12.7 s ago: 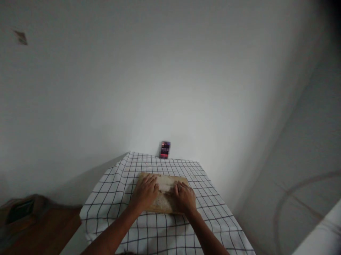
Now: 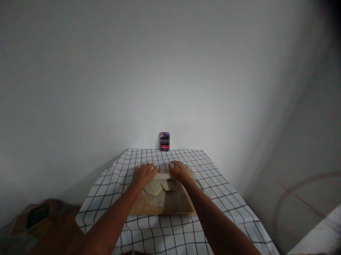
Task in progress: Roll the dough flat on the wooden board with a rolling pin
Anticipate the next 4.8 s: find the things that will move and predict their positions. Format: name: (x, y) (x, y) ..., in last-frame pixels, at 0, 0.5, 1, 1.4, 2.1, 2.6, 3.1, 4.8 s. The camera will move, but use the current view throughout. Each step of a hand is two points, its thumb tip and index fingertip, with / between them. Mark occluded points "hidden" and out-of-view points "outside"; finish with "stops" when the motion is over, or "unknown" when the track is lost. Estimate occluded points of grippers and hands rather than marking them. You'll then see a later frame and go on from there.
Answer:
pale wooden rolling pin: (164, 176) (160, 172) (164, 180) (165, 184) (168, 176) (170, 178) (169, 182) (169, 181)
left hand: (154, 169)/(155, 166) (153, 162)/(151, 166) (156, 177)/(158, 177) (155, 189)/(160, 183) (162, 165)/(161, 166) (161, 168)/(160, 169) (159, 176)/(161, 177) (162, 179)/(163, 173)

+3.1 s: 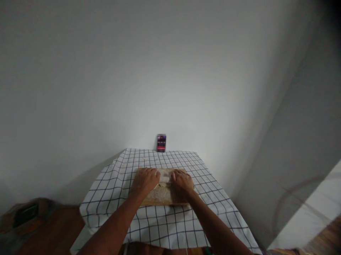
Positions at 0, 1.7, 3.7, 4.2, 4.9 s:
pale wooden rolling pin: (165, 179) (165, 179) (166, 178) (167, 179) (167, 172)
left hand: (156, 174)/(158, 175) (158, 176)/(160, 171) (159, 177)/(160, 172) (160, 176)/(160, 174) (162, 161)/(160, 164)
right hand: (173, 172)/(172, 177) (175, 173)/(173, 176) (176, 173)/(173, 175) (177, 174)/(174, 177) (173, 161)/(173, 164)

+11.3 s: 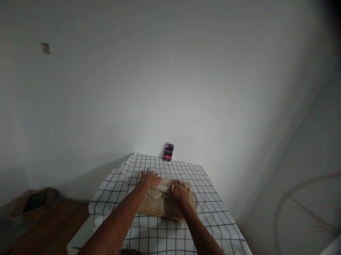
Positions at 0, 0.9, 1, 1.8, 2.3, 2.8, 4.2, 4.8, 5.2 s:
pale wooden rolling pin: (163, 188) (162, 192) (162, 192) (163, 195) (163, 194) (161, 198) (160, 199) (162, 196) (164, 191)
left hand: (160, 179)/(159, 177) (155, 183)/(157, 178) (154, 183)/(157, 178) (155, 184)/(158, 180) (156, 183)/(159, 179) (152, 188)/(157, 182) (151, 189)/(155, 184) (155, 183)/(158, 178) unknown
right hand: (173, 187)/(171, 189) (172, 191)/(171, 193) (172, 192)/(171, 193) (172, 196)/(170, 194) (173, 195)/(171, 192) (170, 201)/(169, 192) (169, 201)/(168, 196) (171, 196)/(169, 194) (175, 186)/(173, 189)

